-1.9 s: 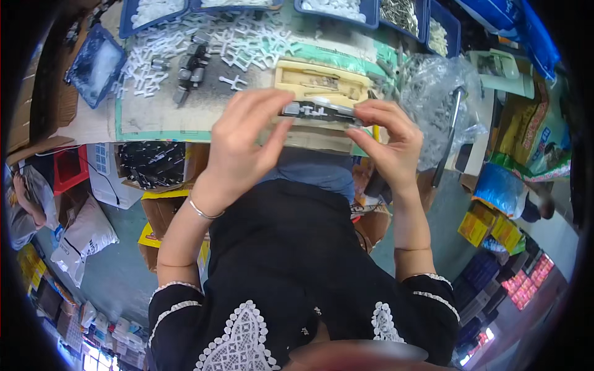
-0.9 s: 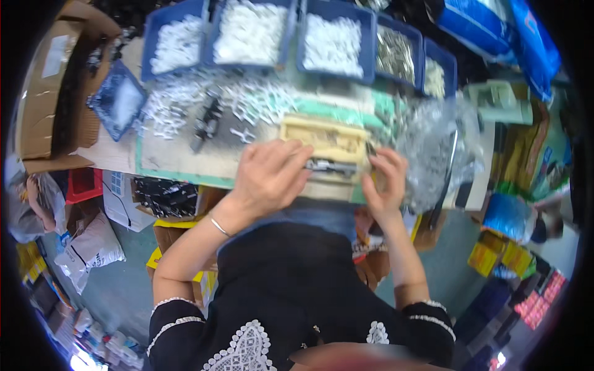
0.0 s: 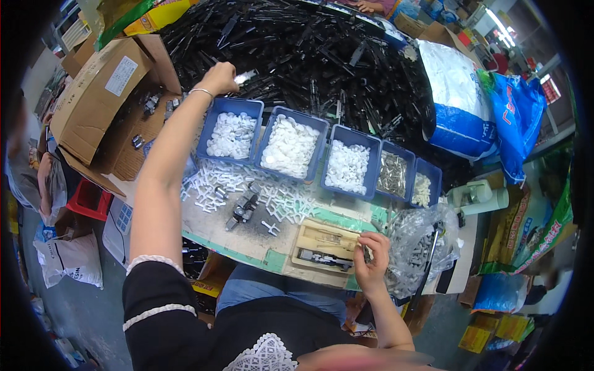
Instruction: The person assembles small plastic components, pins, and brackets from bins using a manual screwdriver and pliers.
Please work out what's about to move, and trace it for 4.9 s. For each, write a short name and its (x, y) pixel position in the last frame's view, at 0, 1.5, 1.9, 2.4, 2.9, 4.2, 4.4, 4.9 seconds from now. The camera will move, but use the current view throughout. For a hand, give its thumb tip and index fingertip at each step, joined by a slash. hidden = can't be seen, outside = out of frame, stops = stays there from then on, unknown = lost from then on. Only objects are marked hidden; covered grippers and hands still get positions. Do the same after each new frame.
small hammer with black handle: (428, 260) (434, 244) (429, 257) (372, 277) (370, 282) (336, 268) (370, 251) (430, 257)
black housing cover: (241, 79) (332, 259) (331, 257) (333, 257) (333, 258) (326, 254) (325, 253) (332, 256)
left hand: (233, 87)/(231, 79) (312, 261)/(323, 253) (318, 261)/(326, 253) (317, 262)/(324, 251) (318, 262)/(326, 250) (314, 289)/(316, 283) (310, 286)/(316, 283) (326, 262)/(333, 248)
right hand: (359, 248)/(362, 241) (437, 235)/(444, 227) (425, 251)/(424, 247) (366, 268)/(368, 255) (367, 269)/(367, 260) (305, 251)/(310, 245) (373, 240)/(377, 228) (424, 250)/(430, 248)

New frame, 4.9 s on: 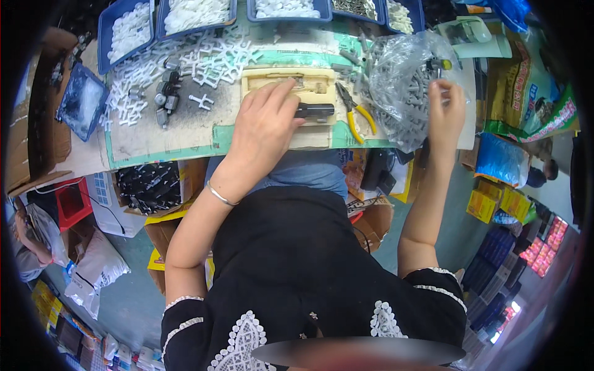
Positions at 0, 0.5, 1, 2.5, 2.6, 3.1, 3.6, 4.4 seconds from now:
yellow-handled pliers: (354, 110) (357, 124) (315, 130) (351, 110) stops
black housing base: (302, 113) (271, 118) (267, 114) hidden hidden hidden hidden hidden
black housing cover: (302, 109) (278, 115) (268, 110) hidden hidden hidden hidden hidden
black housing base: hidden hidden hidden hidden outside (292, 98) (289, 113) hidden
small electric motor: hidden hidden hidden hidden hidden hidden (178, 98) (244, 125)
left hand: (296, 119)/(298, 97) (275, 97)/(289, 80) (276, 116)/(273, 95) (195, 207)/(195, 199) (196, 201)/(194, 192) (192, 104)/(182, 87) (185, 109)/(167, 95) (232, 118)/(233, 111)
right hand: (425, 90)/(431, 89) (352, 133)/(359, 135) (305, 154)/(321, 153) outside outside (313, 107)/(322, 100) (307, 121)/(315, 120) (252, 140)/(246, 121)

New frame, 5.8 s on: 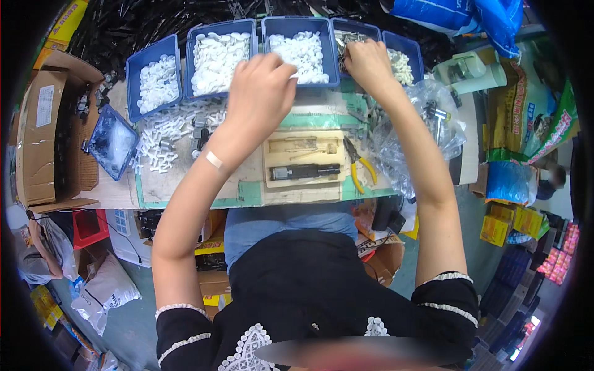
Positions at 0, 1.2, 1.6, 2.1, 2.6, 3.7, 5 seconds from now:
small white gear: hidden hidden (316, 140) (311, 172) (293, 175) hidden (292, 171)
thin metal pin: hidden (348, 74) (325, 131) (313, 163) (294, 169) hidden hidden
left hand: (293, 82)/(293, 75) (321, 57)/(319, 56) (312, 134)/(311, 130) (306, 169)/(304, 167) (288, 172)/(283, 171) (300, 184)/(294, 178) (254, 86)/(257, 88)
right hand: (349, 57)/(352, 57) (357, 73)/(353, 69) (335, 120)/(343, 115) (319, 154)/(322, 141) (310, 170)/(312, 161) (341, 80)/(344, 73) (296, 104)/(305, 100)

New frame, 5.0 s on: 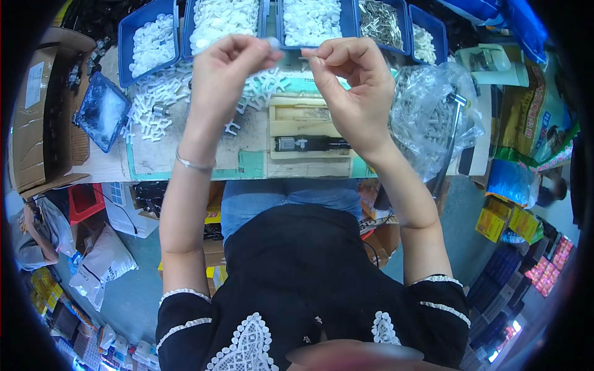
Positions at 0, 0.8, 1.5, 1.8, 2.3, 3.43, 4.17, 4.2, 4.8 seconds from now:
small white gear: (273, 44) (308, 145) stops
small white gear: hidden hidden hidden hidden hidden hidden (280, 105) (283, 109) (293, 127)
thin metal pin: (304, 58) (309, 140) hidden hidden hidden hidden hidden hidden hidden
thin metal pin: hidden hidden hidden hidden hidden (350, 53) (286, 111) (289, 113) (296, 129)
left hand: (262, 45)/(265, 47) (305, 150)/(290, 122) (313, 182)/(313, 152) (303, 178)/(305, 150) (285, 149)/(277, 135) (152, 42)/(152, 42) (261, 110)/(274, 89) (265, 113)/(277, 93) (284, 141)/(284, 113)
right hand: (312, 66)/(324, 62) (326, 149)/(324, 141) (318, 150)/(318, 146) (330, 146)/(326, 137) (368, 26)/(370, 21) (359, 52)/(356, 49) (291, 119)/(313, 118) (292, 121)/(315, 123) (303, 143)/(318, 149)

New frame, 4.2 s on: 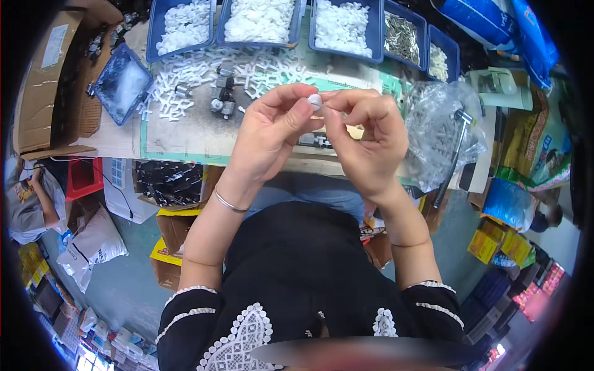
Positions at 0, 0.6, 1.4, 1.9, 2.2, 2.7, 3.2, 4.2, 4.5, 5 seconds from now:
small white gear: (314, 101) (321, 119) (331, 155) (335, 139) (333, 142) (332, 142) (332, 141) (332, 141) (332, 141) hidden
thin metal pin: (321, 105) (324, 121) (331, 147) hidden hidden hidden hidden hidden hidden hidden
white forked plastic rod: (250, 113) (250, 113) (250, 113) (250, 113) (250, 113) (250, 113) (250, 113) (257, 119) (265, 124) (124, 88)
left hand: (298, 102)/(310, 86) (311, 131)/(313, 105) (329, 165)/(328, 127) (312, 159)/(319, 140) (315, 162)/(321, 145) (317, 170)/(331, 149) (273, 134)/(273, 113) (253, 129)/(253, 121) (255, 131)/(257, 122) (119, 92)/(120, 85)
right hand: (322, 113)/(345, 116) (328, 135)/(343, 141) (340, 161)/(345, 154) (344, 145)/(349, 142) (342, 148)/(344, 144) (341, 151)/(342, 140) (401, 91)/(404, 85) (405, 107)/(405, 96) (389, 108)/(387, 100) (393, 94)/(392, 83)

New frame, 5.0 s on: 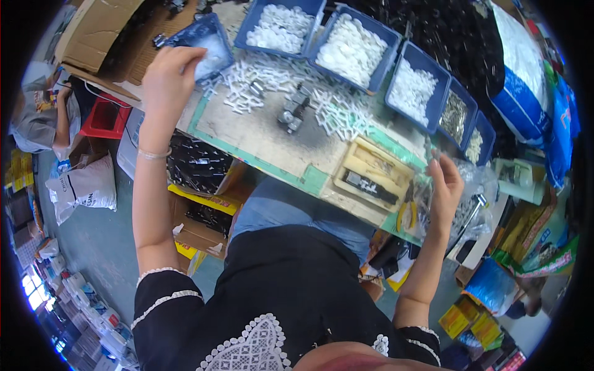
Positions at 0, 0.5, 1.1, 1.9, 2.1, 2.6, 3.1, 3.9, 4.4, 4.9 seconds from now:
white forked plastic rod: (204, 58) (227, 63) (360, 158) (373, 185) (372, 187) (371, 186) (372, 188) (372, 188) hidden hidden
grey plastic sleeve: (433, 158) (438, 170) (385, 170) (387, 193) (385, 194) (384, 194) (387, 196) (387, 196) hidden hidden
left hand: (199, 59)/(203, 52) (219, 65)/(224, 60) (341, 153)/(349, 142) (353, 192)/(366, 180) (354, 198)/(367, 188) (356, 196)/(368, 187) (327, 30)/(331, 16) outside (357, 171)/(376, 158) (351, 181)/(364, 170)
right hand: (432, 164)/(434, 154) (433, 174)/(438, 161) (381, 194)/(394, 168) (387, 215)/(396, 203) (385, 214)/(394, 203) (389, 207)/(396, 197) (410, 206)/(417, 197) (410, 185)/(413, 178) (386, 189)/(395, 166) (473, 207)/(480, 206)

